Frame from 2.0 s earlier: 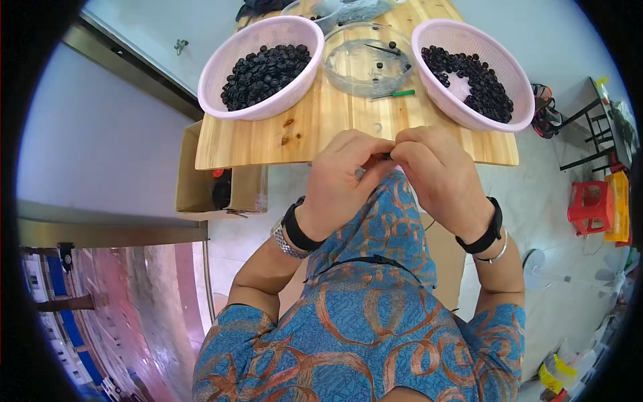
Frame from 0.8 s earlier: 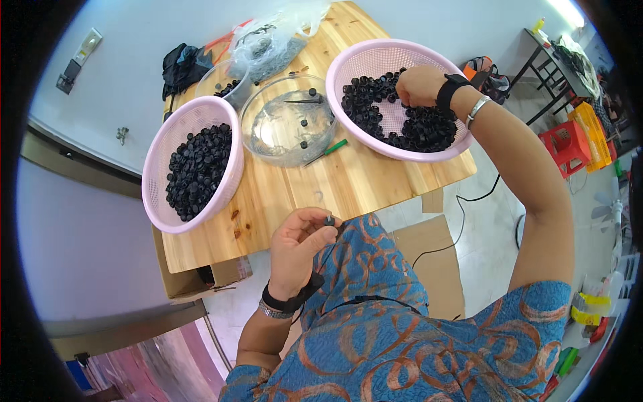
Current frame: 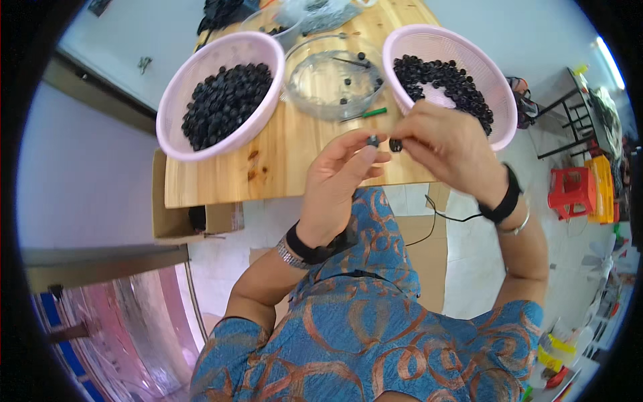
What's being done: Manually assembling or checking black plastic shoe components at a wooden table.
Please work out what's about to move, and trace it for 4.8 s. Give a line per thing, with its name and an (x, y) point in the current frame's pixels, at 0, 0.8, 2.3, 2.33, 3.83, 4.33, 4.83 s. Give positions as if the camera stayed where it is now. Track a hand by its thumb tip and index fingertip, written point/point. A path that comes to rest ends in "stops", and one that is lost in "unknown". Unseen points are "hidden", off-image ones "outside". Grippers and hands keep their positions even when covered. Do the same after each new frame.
small black cap with metal clip: (373, 141) (361, 174) (398, 191) (398, 191) (373, 198) (376, 199) (370, 196)
black plastic ring housing: (395, 145) (363, 190) (359, 194) (358, 190) (356, 188) (358, 187) (364, 191)
left hand: (363, 150)/(368, 136) (355, 184)/(362, 162) (353, 197)/(360, 185) (349, 194)/(358, 181) (342, 196)/(349, 176) stops
right hand: (410, 143)/(407, 135) (370, 185)/(373, 167) (403, 200)/(397, 183) (403, 200)/(397, 183) (378, 211)/(385, 198) (380, 212)/(386, 202) (383, 214)/(391, 208)

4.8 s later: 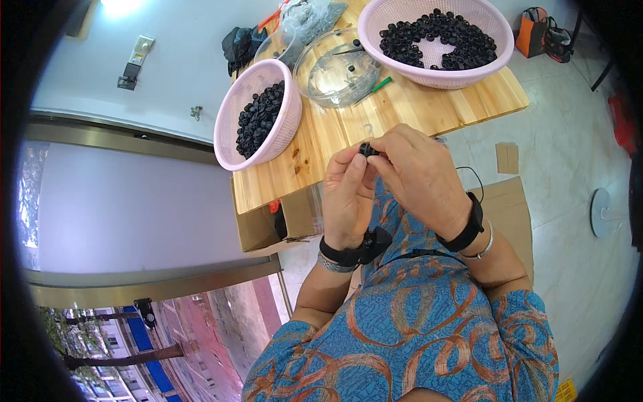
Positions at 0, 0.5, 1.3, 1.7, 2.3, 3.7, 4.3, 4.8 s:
small black cap with metal clip: (373, 152) (374, 151) (382, 151) (386, 150) (385, 153) (381, 154) (383, 158) (390, 172)
black plastic ring housing: (366, 149) (366, 149) (373, 150) (378, 149) (380, 150) (376, 152) (378, 156) (385, 171)
left hand: (354, 160)/(357, 146) (356, 159)/(359, 146) (361, 156)/(368, 144) (365, 159)/(371, 146) (371, 163)/(370, 151) (373, 164)/(369, 153) (368, 164)/(370, 155) (373, 174)/(379, 165)
right hand: (383, 163)/(389, 156) (384, 159)/(387, 152) (391, 161)/(398, 152) (396, 159)/(400, 150) (402, 163)/(398, 151) (392, 160)/(388, 148) (391, 169)/(393, 153) (393, 191)/(389, 164)

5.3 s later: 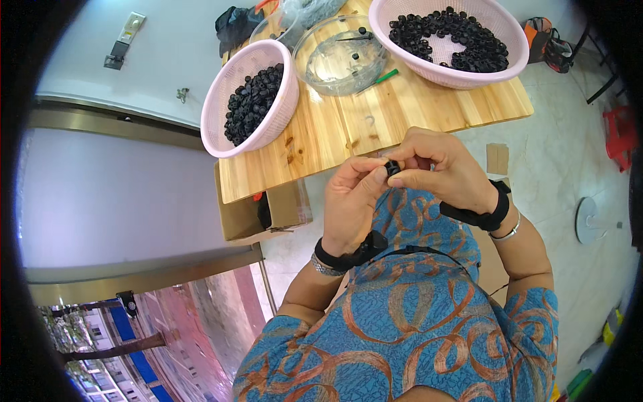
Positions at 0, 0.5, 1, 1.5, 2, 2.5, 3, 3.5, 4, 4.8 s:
small black cap with metal clip: (394, 168) (393, 149) (405, 159) (406, 157) (425, 153) (422, 155) (404, 161) (403, 160) (406, 163) (403, 168)
black plastic ring housing: (390, 168) (388, 148) (400, 159) (396, 158) (409, 160) (407, 159) (395, 159) (389, 158) (399, 159) (396, 164)
left hand: (376, 171)/(380, 165) (375, 154)/(382, 138) (390, 165)/(395, 152) (394, 170)/(391, 151) (403, 169)/(404, 153) (399, 169)/(399, 150) (388, 172)/(384, 151) (379, 165)/(378, 146) (391, 170)/(385, 149) (391, 178)/(386, 164)
right hand: (398, 183)/(396, 164) (402, 159)/(401, 143) (414, 161)/(410, 151) (415, 163)/(410, 148) (434, 157)/(421, 142) (427, 162)/(420, 143) (408, 172)/(407, 153) (411, 172)/(410, 152) (416, 174)/(417, 155) (415, 180)/(411, 161)

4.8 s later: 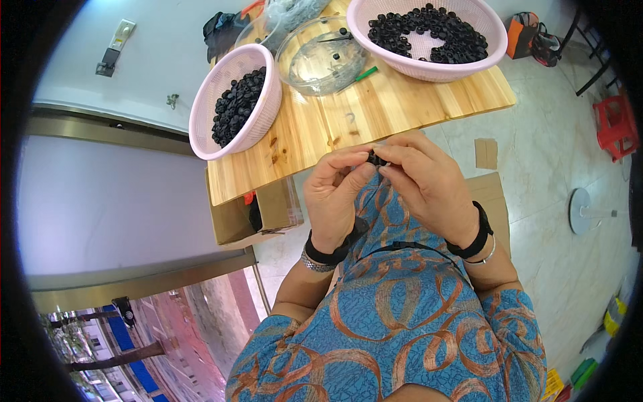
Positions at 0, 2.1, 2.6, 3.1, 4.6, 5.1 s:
left hand: (369, 171)/(363, 157) (212, 89)/(215, 77) (259, 41)/(257, 41) (266, 41)/(265, 38) (311, 192)/(318, 186) (324, 189)/(330, 185)
right hand: (392, 171)/(386, 152) (379, 150)/(374, 132) (382, 143)/(383, 130) (385, 143)/(384, 130) (344, 41)/(347, 39) (335, 48)/(338, 47)

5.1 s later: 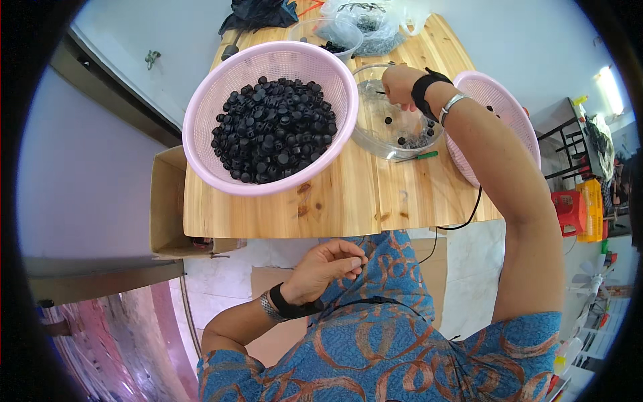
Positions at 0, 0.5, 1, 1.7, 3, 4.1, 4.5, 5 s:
small black cap with metal clip: (362, 265) (362, 254) (361, 245) (365, 250) (363, 246) (421, 240) (430, 254) (402, 244)
left hand: (356, 261)/(360, 257) (356, 255)/(361, 247) (353, 246)/(359, 236) (357, 250)/(363, 242) (355, 247)/(361, 238) (414, 247)/(416, 230) (420, 259)/(422, 243) (394, 252)/(397, 234)
right hand: (395, 102)/(397, 102) (379, 112)/(376, 105) (383, 102)/(385, 98) (409, 104)/(404, 95) (384, 99)/(383, 98) (437, 233)/(428, 225) (441, 257)/(442, 249) (496, 209)/(491, 200)

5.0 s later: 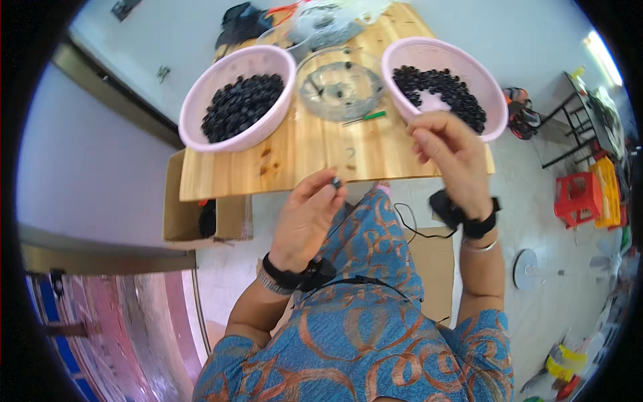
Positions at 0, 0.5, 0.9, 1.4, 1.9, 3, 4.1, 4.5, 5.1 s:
small black cap with metal clip: (337, 182) (341, 183) (338, 181) (346, 155) (350, 189) (360, 194) (376, 210) (377, 211) (385, 215)
black plastic ring housing: hidden hidden hidden (380, 162) (358, 199) hidden (372, 210) (372, 212) (382, 216)
left hand: (327, 188)/(332, 174) (332, 188)/(336, 175) (332, 187)/(333, 173) (339, 166)/(343, 151) (344, 198)/(348, 180) (351, 203)/(357, 180) (356, 205)/(369, 200) (363, 209)/(369, 201) (370, 211)/(377, 207)
right hand: (424, 134)/(417, 126) (444, 89)/(439, 86) (443, 98)/(438, 94) (387, 172)/(389, 156) (367, 203)/(368, 185) (360, 204)/(365, 188) (367, 221)/(383, 206) (376, 222)/(381, 203) (380, 224)/(386, 206)

